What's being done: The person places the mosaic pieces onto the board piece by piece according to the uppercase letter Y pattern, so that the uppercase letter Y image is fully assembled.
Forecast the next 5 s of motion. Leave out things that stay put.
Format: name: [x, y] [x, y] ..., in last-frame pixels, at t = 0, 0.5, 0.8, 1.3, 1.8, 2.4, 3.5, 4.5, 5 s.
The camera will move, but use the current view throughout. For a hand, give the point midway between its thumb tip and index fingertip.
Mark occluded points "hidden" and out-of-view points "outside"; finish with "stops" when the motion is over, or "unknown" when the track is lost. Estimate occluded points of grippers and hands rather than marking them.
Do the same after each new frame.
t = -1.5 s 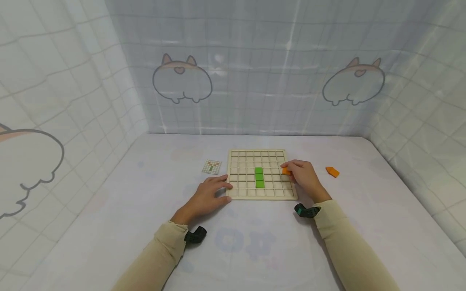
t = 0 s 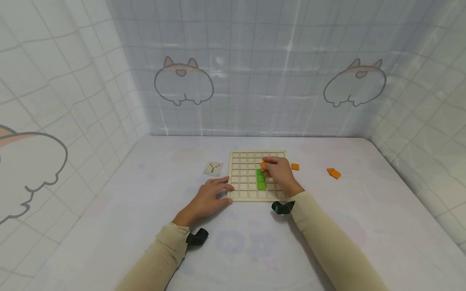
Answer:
orange square mosaic tile: [264, 166] [256, 162] [255, 160] [254, 164] stops
right hand: [258, 162] [250, 160] [249, 159] [247, 163] [246, 164] [246, 166] [257, 157] [297, 163] [324, 163]

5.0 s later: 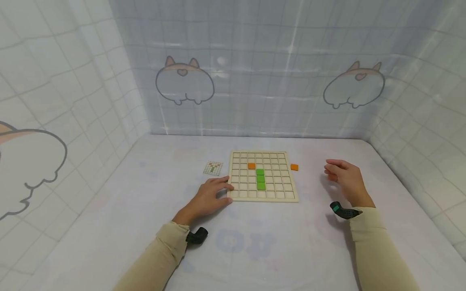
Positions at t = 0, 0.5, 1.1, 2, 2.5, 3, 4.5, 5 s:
orange square mosaic tile: [335, 175] [335, 175] [335, 174] [339, 172] [337, 171] [325, 167] [297, 168] [282, 162]
right hand: [323, 163] [337, 169] [331, 175] [334, 170] [333, 170] [321, 166] [292, 168] [277, 162]

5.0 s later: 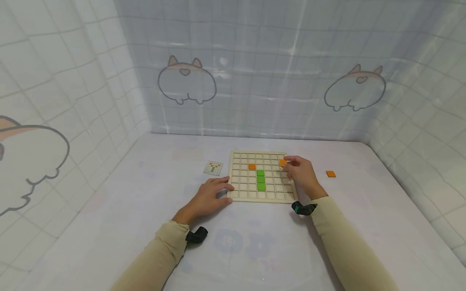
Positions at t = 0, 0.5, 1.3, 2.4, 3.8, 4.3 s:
orange square mosaic tile: [282, 162] [272, 164] [270, 167] stops
right hand: [278, 163] [267, 163] [267, 165] [267, 165] [291, 168] [291, 170]

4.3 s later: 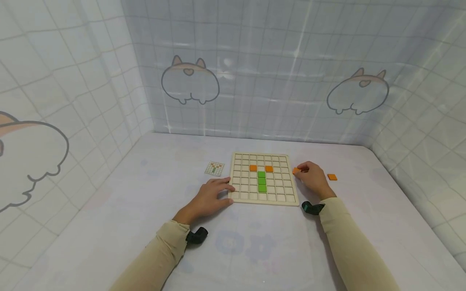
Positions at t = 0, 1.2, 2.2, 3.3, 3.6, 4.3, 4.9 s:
orange square mosaic tile: [296, 171] [297, 172] [291, 159] [279, 162] stops
right hand: [293, 172] [293, 170] [286, 157] [275, 160] stops

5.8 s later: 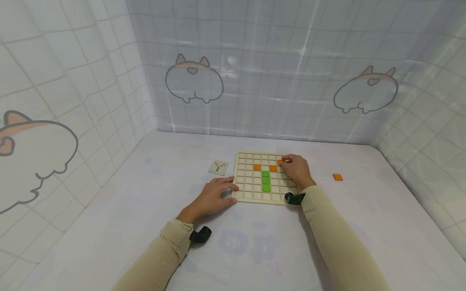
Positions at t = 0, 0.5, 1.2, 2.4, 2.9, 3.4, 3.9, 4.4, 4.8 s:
right hand: [277, 161] [277, 161] [278, 162] [335, 170] [338, 173] [335, 177] stops

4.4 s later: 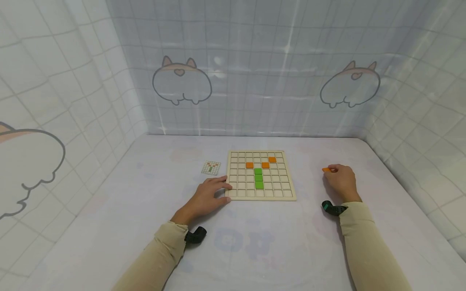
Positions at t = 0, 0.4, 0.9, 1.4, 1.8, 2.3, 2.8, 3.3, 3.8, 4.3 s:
orange square mosaic tile: [326, 170] [327, 170] [328, 169] [325, 164] [307, 158] [284, 160] [271, 156] [263, 157] [253, 156] [247, 156]
right hand: [324, 171] [324, 171] [325, 169] [323, 162] [302, 156] [279, 159] [265, 155] [257, 156] [246, 156] [241, 155]

